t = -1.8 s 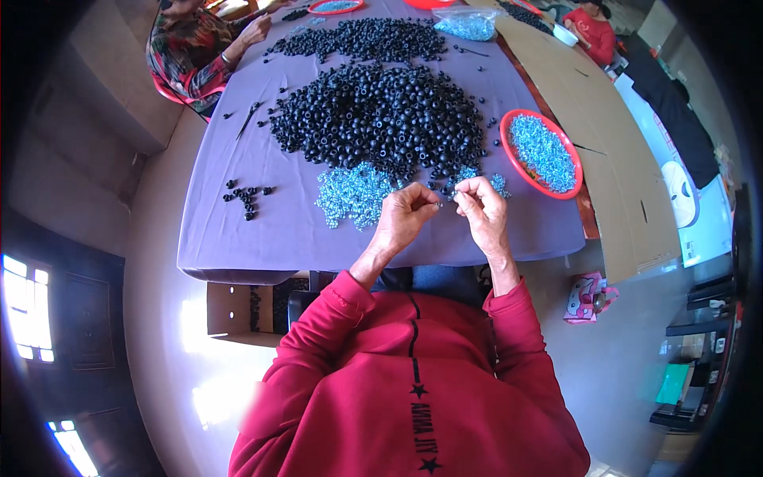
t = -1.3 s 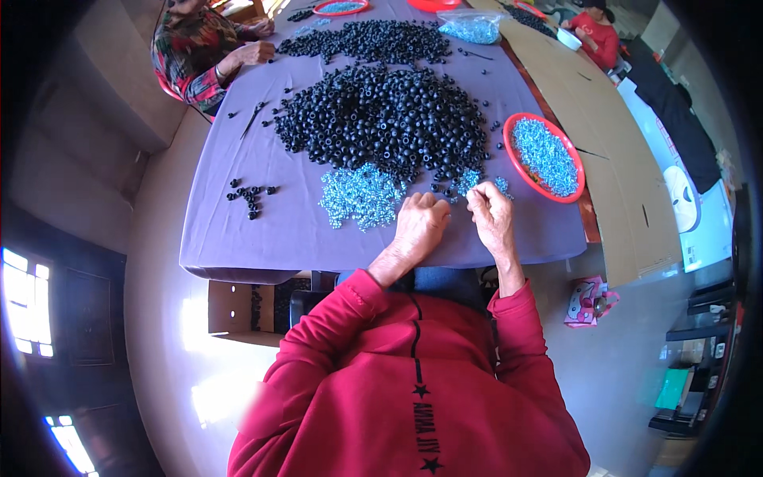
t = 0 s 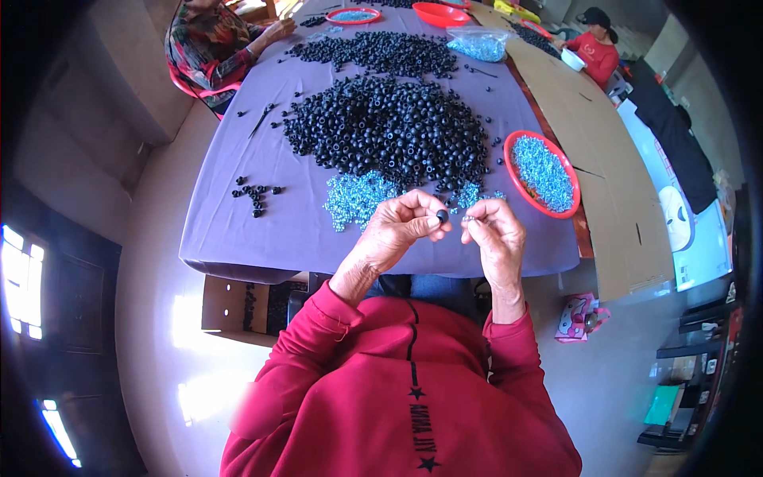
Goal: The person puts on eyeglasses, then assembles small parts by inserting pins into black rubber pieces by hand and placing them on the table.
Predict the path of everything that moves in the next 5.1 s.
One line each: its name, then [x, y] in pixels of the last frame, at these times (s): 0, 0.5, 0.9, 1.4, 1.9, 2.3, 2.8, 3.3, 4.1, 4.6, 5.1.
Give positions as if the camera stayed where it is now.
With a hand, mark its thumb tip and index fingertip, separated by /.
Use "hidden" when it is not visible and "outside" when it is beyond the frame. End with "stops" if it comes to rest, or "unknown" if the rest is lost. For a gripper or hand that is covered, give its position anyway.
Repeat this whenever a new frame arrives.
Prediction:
black rubber piece: [442, 216] [447, 221] [453, 234] [399, 184] [334, 161] [344, 166] [349, 162] [345, 161] [367, 168] [422, 199] [437, 213]
small blue metal pin: [467, 218] [464, 225] [459, 233] hidden hidden hidden hidden hidden hidden hidden hidden
left hand: [438, 220]/[442, 212] [447, 230]/[444, 217] [455, 243]/[452, 231] [394, 189]/[401, 182] [334, 166]/[345, 159] [344, 168]/[354, 162] [347, 167]/[356, 162] [343, 162]/[353, 158] [372, 170]/[378, 167] [423, 202]/[427, 196] [440, 219]/[443, 209]
right hand: [471, 221]/[472, 216] [469, 226]/[471, 221] [462, 234]/[466, 230] [460, 213]/[460, 193] [423, 208]/[417, 203] [415, 204]/[413, 199] [409, 204]/[411, 191] [457, 193]/[453, 187] [429, 180]/[432, 176] [460, 195]/[452, 189] [463, 207]/[462, 202]

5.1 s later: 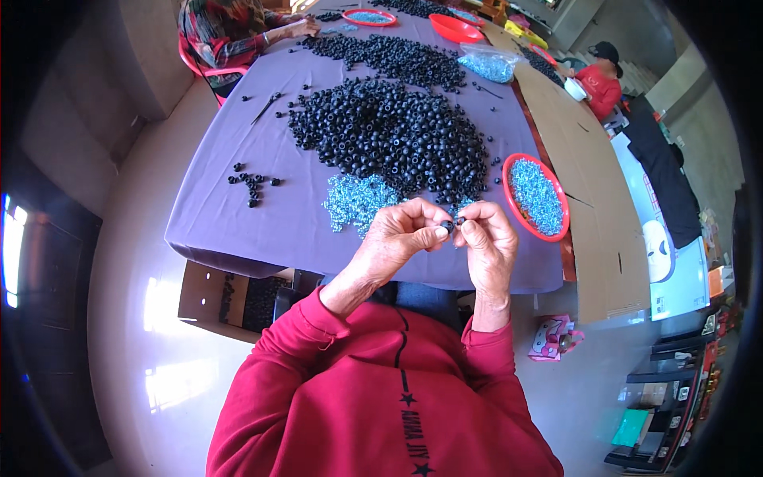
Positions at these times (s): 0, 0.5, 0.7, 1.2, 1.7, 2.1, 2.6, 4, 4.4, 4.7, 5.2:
black rubber piece: [446, 225] [446, 225] [445, 228] [445, 233] [348, 211] [290, 199] stops
black rubber piece: hidden hidden hidden hidden hidden hidden hidden [432, 214] [443, 232] [428, 223] [425, 213]
right hand: [467, 222]/[465, 216] [458, 225]/[461, 222] [458, 226]/[461, 221] [442, 235]/[448, 219] [424, 233]/[437, 220] [411, 213]/[414, 209] [426, 219]/[431, 220] [462, 233]/[465, 230] [453, 236]/[454, 229] [451, 225]/[450, 227] [444, 211]/[444, 208]

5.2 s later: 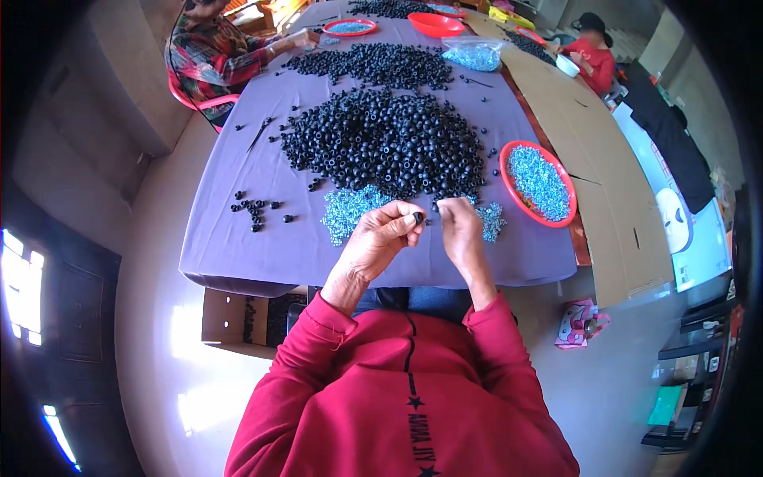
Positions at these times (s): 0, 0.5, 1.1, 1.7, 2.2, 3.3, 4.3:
black rubber piece: [418, 217] [434, 234] [360, 181] [392, 195] [420, 213] [434, 220] hidden
small black rubber cap: hidden hidden hidden [426, 229] [430, 208] [442, 225] hidden
left hand: [412, 218]/[422, 213] [432, 234]/[438, 233] [359, 188]/[364, 182] [385, 196]/[393, 189] [419, 218]/[419, 208] [433, 223]/[434, 218] [441, 241]/[441, 238]
right hand: [443, 211]/[442, 209] [444, 236]/[448, 238] [465, 217]/[465, 219] [427, 226]/[431, 223] [437, 211]/[439, 204] [442, 233]/[443, 213] [441, 238]/[446, 234]

